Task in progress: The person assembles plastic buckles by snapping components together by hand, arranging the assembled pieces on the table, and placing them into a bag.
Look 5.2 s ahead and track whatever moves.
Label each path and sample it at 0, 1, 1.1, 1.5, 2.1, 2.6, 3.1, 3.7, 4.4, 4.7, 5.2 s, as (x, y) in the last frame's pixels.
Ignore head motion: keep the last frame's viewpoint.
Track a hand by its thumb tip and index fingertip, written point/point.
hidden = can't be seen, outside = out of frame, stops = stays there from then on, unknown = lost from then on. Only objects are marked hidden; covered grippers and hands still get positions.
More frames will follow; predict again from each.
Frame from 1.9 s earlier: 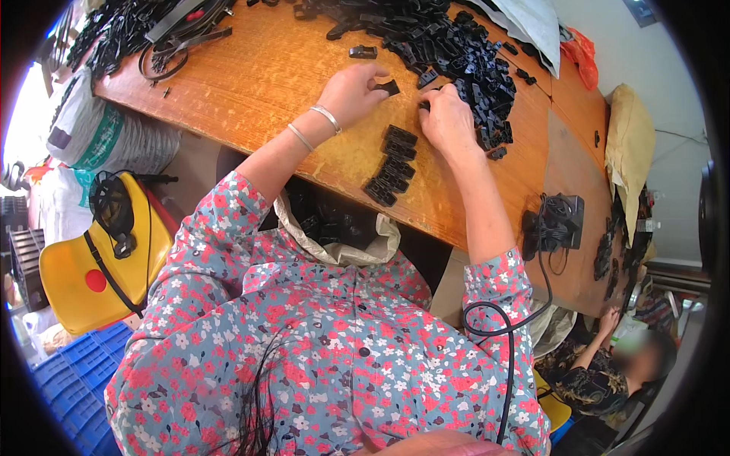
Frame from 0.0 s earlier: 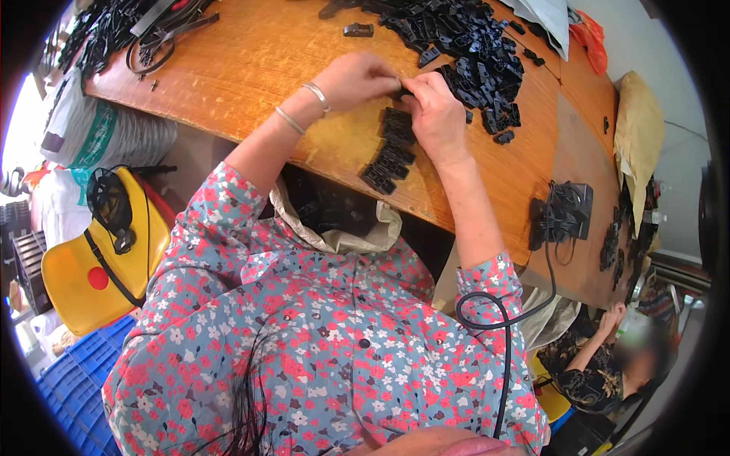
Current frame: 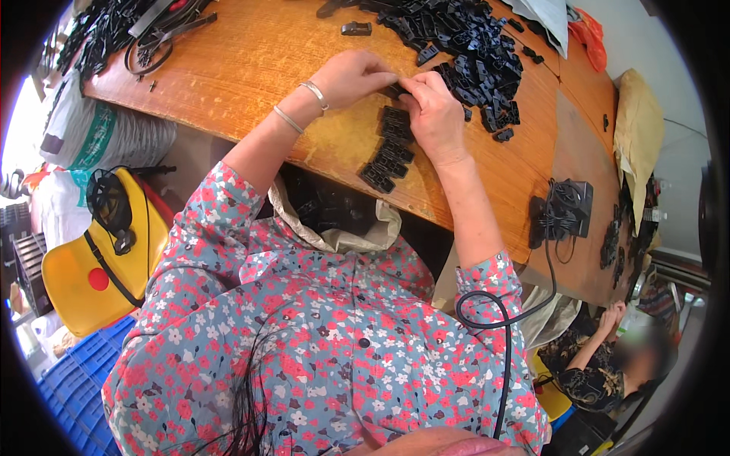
black buckle frame: (395, 90) (391, 104) stops
black buckle insert: (400, 90) (394, 104) stops
black buckle frame: hidden (411, 57) (399, 63) (383, 66) (387, 79) (386, 93) stops
black buckle insert: hidden (429, 83) (424, 90) (404, 66) (392, 79) (388, 93) stops
black buckle frame: (356, 28) (356, 28) (356, 28) (356, 28) (356, 28) (356, 28) (365, 28) (370, 58) (396, 65) (395, 67) (389, 75)
black buckle insert: hidden hidden hidden hidden hidden hidden (430, 76) (417, 88) (410, 67) (404, 68) (394, 74)
left hand: (388, 85)/(383, 79) (398, 47)/(397, 46) (390, 53)/(387, 51) (382, 74)/(383, 55) (385, 74)/(379, 64) (374, 65)/(369, 56) (363, 37)/(364, 20) (370, 65)/(371, 42) (388, 71)/(388, 54) (383, 73)/(383, 57) (385, 74)/(376, 69)
right hand: (408, 97)/(402, 84) (428, 92)/(436, 79) (423, 98)/(431, 83) (408, 76)/(410, 59) (399, 83)/(388, 64) (428, 81)/(420, 70) (430, 84)/(433, 71) (428, 89)/(429, 72) (410, 76)/(412, 57) (404, 75)/(406, 60) (399, 80)/(399, 65)

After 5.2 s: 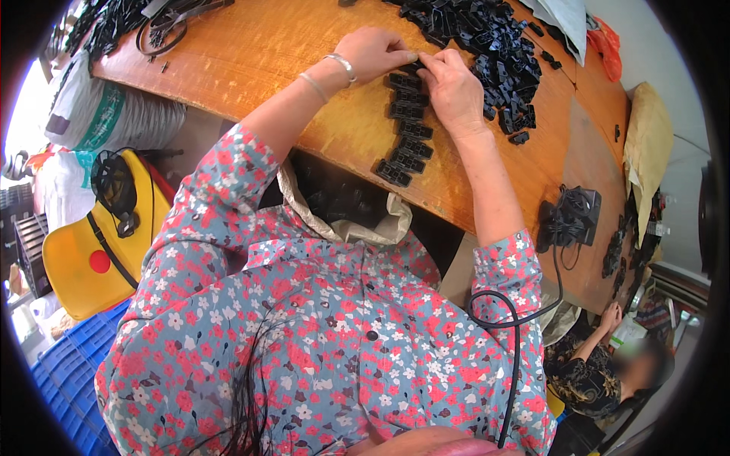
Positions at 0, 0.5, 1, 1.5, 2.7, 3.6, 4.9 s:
row of assembled black buckles: (409, 149) (376, 165) hidden hidden hidden hidden hidden
black buckle frame: (411, 98) (376, 135) hidden hidden hidden hidden hidden
black buckle insert: (413, 98) (378, 134) hidden hidden hidden hidden hidden
black buckle frame: (405, 83) (376, 120) hidden hidden hidden hidden hidden
black buckle insert: (407, 83) (378, 120) hidden hidden hidden hidden hidden
black buckle frame: (412, 66) (386, 100) hidden hidden hidden hidden hidden
black buckle insert: (416, 66) (390, 98) hidden hidden hidden hidden hidden
black buckle frame: hidden hidden hidden hidden (416, 101) (420, 111) (415, 116)
black buckle insert: hidden hidden hidden hidden (451, 113) (428, 111) (417, 116)
left hand: (407, 65)/(397, 61) (392, 89)/(384, 83) (345, 138)/(339, 131) (418, 50)/(431, 25) (399, 104)/(407, 84) (415, 99)/(402, 92) (422, 54)/(425, 42)
right hand: (421, 71)/(422, 57) (397, 105)/(401, 90) (356, 165)/(360, 150) (483, 118)/(493, 100) (452, 127)/(461, 117) (431, 121)/(438, 109) (475, 96)/(474, 84)

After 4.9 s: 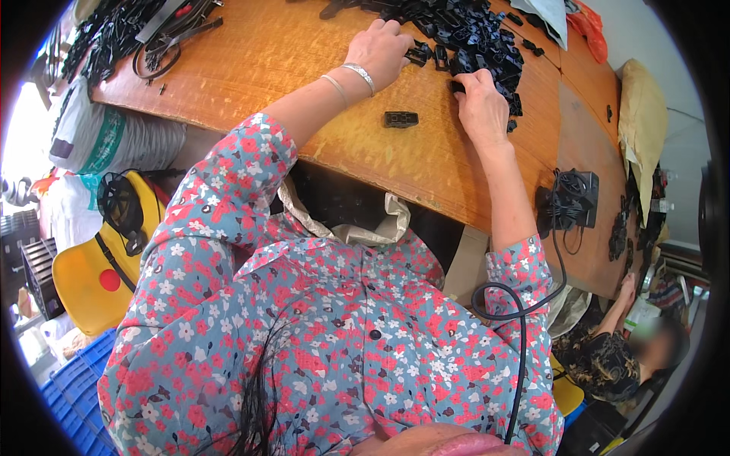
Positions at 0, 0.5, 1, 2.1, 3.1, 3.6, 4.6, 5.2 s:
black buckle frame: hidden (425, 74) (423, 68) (408, 86) (411, 109) stops
black buckle insert: (457, 87) (442, 103) (444, 109) (418, 85) (414, 110) stops
black buckle frame: hidden hidden hidden hidden (398, 46) (412, 77) (415, 84) (416, 96)
black buckle insert: hidden hidden hidden hidden (459, 77) (447, 89) (422, 84) (421, 97)
left hand: (405, 56)/(407, 44) (417, 78)/(414, 67) (414, 79)/(411, 72) (403, 77)/(396, 65) (401, 58)/(385, 49) (401, 68)/(418, 63) (404, 87)/(405, 72) (417, 83)/(407, 77)
right hand: (461, 92)/(459, 80) (452, 100)/(457, 98) (449, 119)/(454, 109) (421, 92)/(422, 81) (458, 82)/(468, 73) (448, 98)/(456, 87) (431, 89)/(430, 79) (430, 101)/(432, 91)

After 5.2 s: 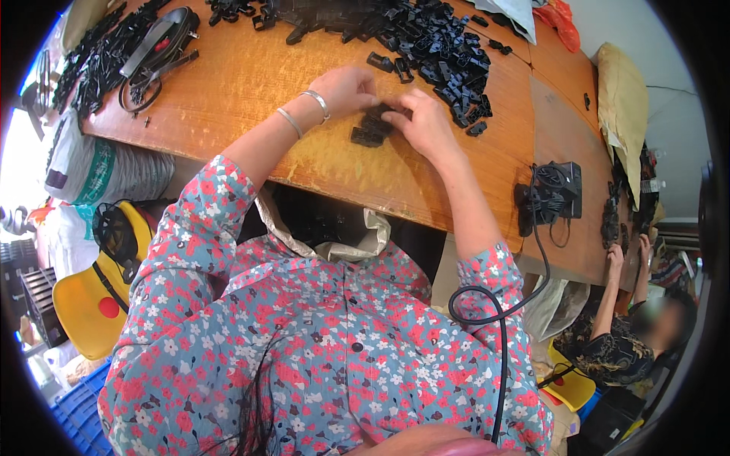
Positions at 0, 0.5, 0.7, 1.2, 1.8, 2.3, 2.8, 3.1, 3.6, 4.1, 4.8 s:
black buckle frame: (380, 112) (362, 120) stops
black buckle frame: (404, 70) (409, 67) (402, 68) (383, 78) (370, 93) (352, 111) (337, 124) (345, 118) stops
black buckle insert: hidden (440, 81) (430, 89) (404, 112) (354, 98) (335, 121) (331, 129) (348, 119) stops
black buckle frame: (381, 62) (381, 62) (381, 62) (381, 62) (381, 62) (381, 62) (381, 62) (356, 69) (365, 69) (364, 78) (357, 84)
black buckle insert: hidden hidden hidden hidden hidden hidden hidden hidden (384, 70) (403, 88) (361, 83)
left hand: (374, 101)/(365, 96) (410, 77)/(405, 67) (396, 76)/(395, 70) (371, 90)/(374, 83) (372, 96)/(370, 80) (377, 89)/(362, 88) (369, 98)/(360, 96) (365, 79)/(365, 69) (365, 73)/(367, 63) (361, 84)/(360, 67) (366, 81)/(357, 75)
right hand: (387, 117)/(389, 107) (445, 94)/(448, 85) (432, 100)/(439, 86) (416, 120)/(423, 106) (391, 95)/(388, 82) (385, 106)/(381, 94) (377, 114)/(374, 98) (403, 98)/(395, 87) (407, 88)/(399, 82) (412, 95)/(419, 83) (381, 90)/(377, 76)

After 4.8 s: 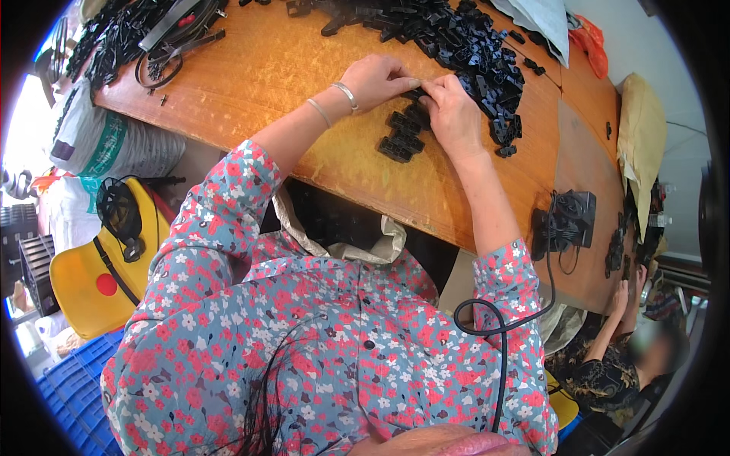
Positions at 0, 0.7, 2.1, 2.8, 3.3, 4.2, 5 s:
black buckle frame: (414, 93) (414, 120) stops
black buckle insert: (420, 93) (416, 120) stops
black buckle frame: hidden hidden (426, 98) (419, 92) (415, 111) stops
black buckle insert: hidden hidden (457, 105) (428, 94) (420, 112) stops
black buckle insert: hidden hidden hidden hidden hidden (449, 93) (411, 80)
left hand: (411, 88)/(402, 81) (384, 29)/(387, 12) (413, 100)/(412, 85) (415, 96)/(408, 89) (409, 98)/(405, 91) (412, 92)/(409, 75) (404, 72)/(396, 68)
right hand: (425, 99)/(423, 85) (480, 82)/(488, 71) (453, 112)/(458, 99) (426, 103)/(426, 86) (427, 110)/(424, 98) (444, 101)/(457, 96) (413, 85)/(410, 75)

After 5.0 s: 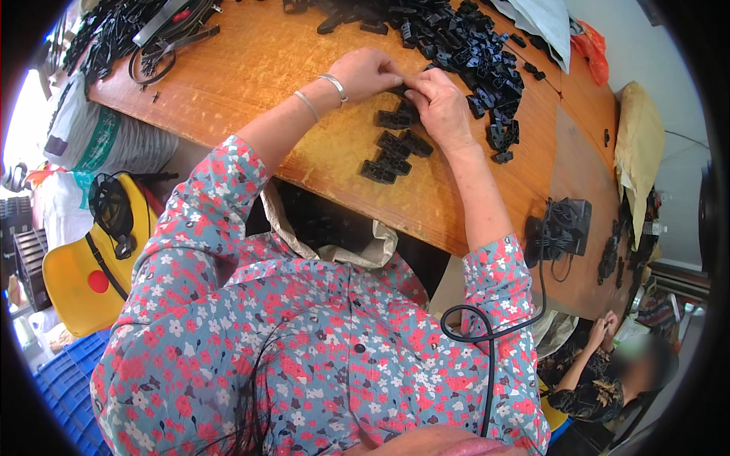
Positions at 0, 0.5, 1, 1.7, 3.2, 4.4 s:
black buckle frame: (400, 89) (402, 109) stops
black buckle insert: (406, 90) (405, 110) stops
black buckle frame: hidden (418, 38) (406, 58) (409, 86) (410, 103) (410, 103)
black buckle insert: (435, 77) (438, 75) (432, 104) (441, 107) (412, 104) (412, 104)
black buckle frame: hidden hidden hidden hidden (413, 43) (425, 87)
black buckle insert: hidden hidden hidden hidden (467, 108) (448, 83)
left hand: (399, 81)/(392, 75) (408, 36)/(419, 27) (408, 65)/(403, 49) (397, 76)/(413, 68) (415, 51)/(399, 45) (416, 78)/(416, 59)
right hand: (409, 95)/(406, 84) (453, 82)/(442, 71) (440, 98)/(440, 99) (439, 117)/(448, 109) (468, 116)/(479, 106) (445, 90)/(454, 80)

